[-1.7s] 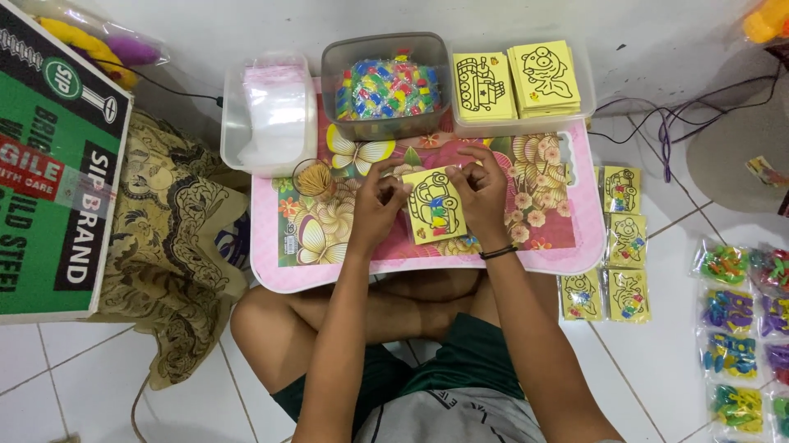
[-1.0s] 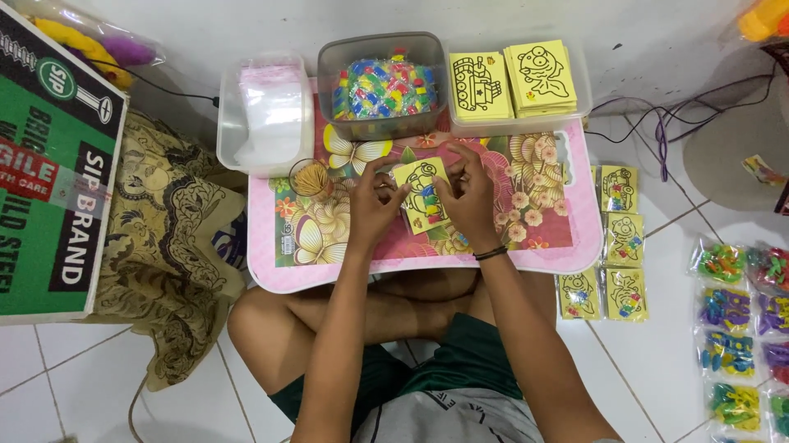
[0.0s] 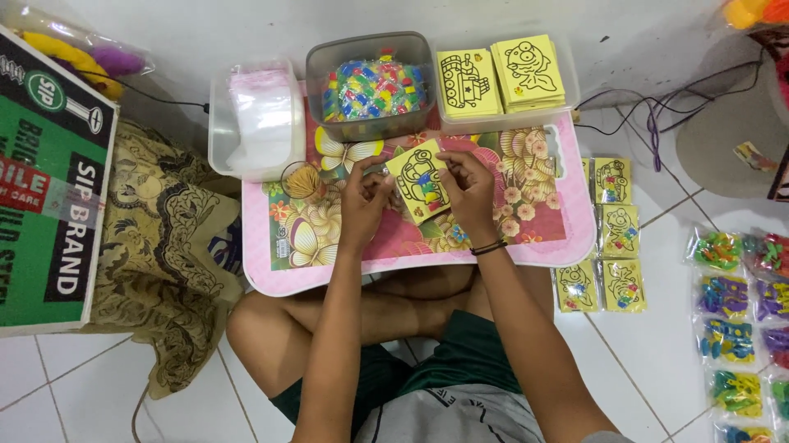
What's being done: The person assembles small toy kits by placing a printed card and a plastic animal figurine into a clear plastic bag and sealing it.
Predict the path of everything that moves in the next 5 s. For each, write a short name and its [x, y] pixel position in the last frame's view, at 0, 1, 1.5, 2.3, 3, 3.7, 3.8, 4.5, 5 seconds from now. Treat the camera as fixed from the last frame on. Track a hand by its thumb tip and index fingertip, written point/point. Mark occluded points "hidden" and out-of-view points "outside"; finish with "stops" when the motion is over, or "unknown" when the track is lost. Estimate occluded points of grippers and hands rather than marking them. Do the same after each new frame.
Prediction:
bagged yellow car card kit: [423, 181] [638, 192] [617, 174] stops
clear plastic bag: [261, 117] [261, 117] [261, 117] [261, 117] [261, 117] [254, 97] [252, 96] [383, 157] [389, 190]
left hand: [391, 178]/[384, 157] [390, 172]/[392, 160] [390, 171]/[393, 163] [396, 169]/[400, 162] [390, 179]/[394, 170] [402, 197]/[403, 178] [397, 196]/[402, 189] [359, 162]/[365, 144] [381, 172]/[361, 144]
right hand: [440, 170]/[436, 157] [665, 196]/[682, 179] [625, 182]/[630, 169] [641, 156]/[659, 137] [349, 104]/[331, 83] [261, 152]/[259, 149] [257, 146]/[259, 144] [433, 170]/[428, 172] [418, 218]/[406, 212]

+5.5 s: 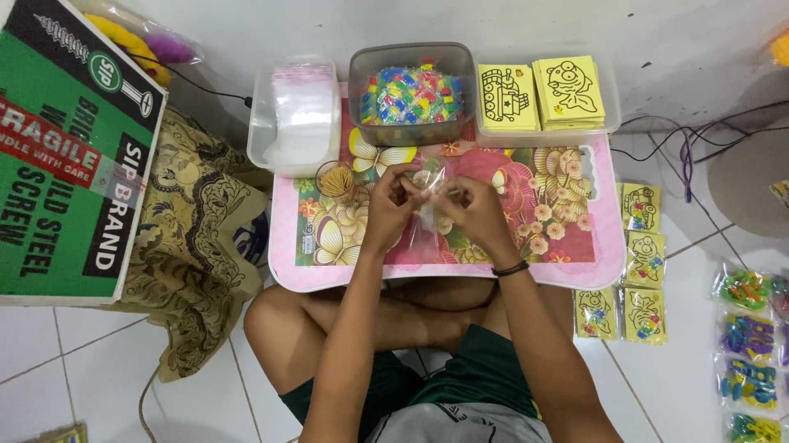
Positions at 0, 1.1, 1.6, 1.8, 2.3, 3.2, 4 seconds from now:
clear plastic bag: [425, 199] [434, 189] [440, 181] [441, 179] [443, 176] [441, 174] [441, 184]
yellow fish card: [568, 89] [568, 89] [568, 89] [568, 89] [568, 89] [561, 85] [464, 147]
left hand: [431, 194]/[418, 169] [431, 194]/[427, 191] stops
right hand: [435, 201]/[438, 197] [448, 186]/[452, 178] [462, 171]/[464, 168] [485, 159]/[489, 156] [570, 118]/[560, 82] [584, 97]/[566, 96] [496, 134]/[499, 133]

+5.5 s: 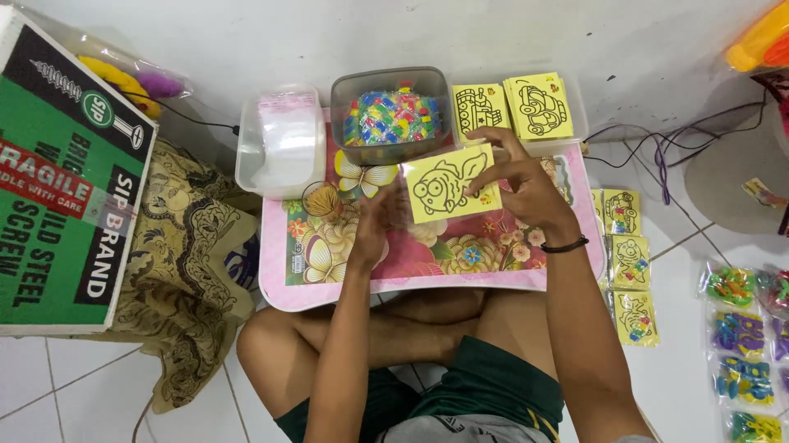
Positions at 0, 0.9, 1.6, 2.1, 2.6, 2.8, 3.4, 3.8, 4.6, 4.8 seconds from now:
clear plastic bag: [438, 187] [436, 192] [420, 188] [423, 190] [418, 193] [418, 195] [422, 196] [420, 195] [422, 206] [424, 209]
yellow fish card: [451, 183] [430, 193] [405, 190] [408, 194] [408, 196] [409, 198] [411, 199] [409, 198] [416, 206] [418, 209]
small packet of colorful pieces: hidden hidden hidden hidden hidden [417, 111] [428, 106] [496, 175] [424, 202] [417, 218]
left hand: [355, 200]/[406, 182] [407, 205]/[401, 188] [405, 204]/[401, 190] [384, 197]/[399, 191] [386, 195]/[400, 192] [386, 196]/[401, 197] [390, 196]/[406, 200] [384, 190]/[400, 197] [388, 197]/[403, 202] [388, 204]/[403, 204]
right hand: [494, 191]/[467, 195] [459, 188]/[475, 157] [450, 187]/[455, 163] [466, 181]/[473, 154] [450, 112]/[448, 105] [429, 115]/[417, 113] [421, 109]/[424, 103] [501, 175]/[506, 168] [429, 198]/[438, 160] [426, 216]/[424, 192]

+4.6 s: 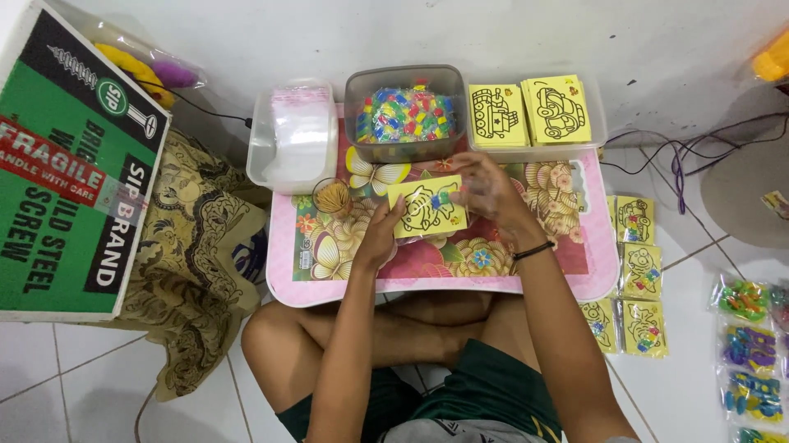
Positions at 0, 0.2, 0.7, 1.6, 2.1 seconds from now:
small packet of colorful pieces: [436, 202] [428, 217] [419, 199] [418, 194] [425, 200]
left hand: [399, 194]/[414, 200] [399, 202]/[414, 203] [409, 205]/[417, 204] [406, 190]/[411, 197] [406, 198]/[412, 216]
right hand: [442, 198]/[453, 159] [438, 216]/[437, 191] [436, 201]/[441, 203] [439, 208]/[441, 197] [456, 213]/[451, 194]

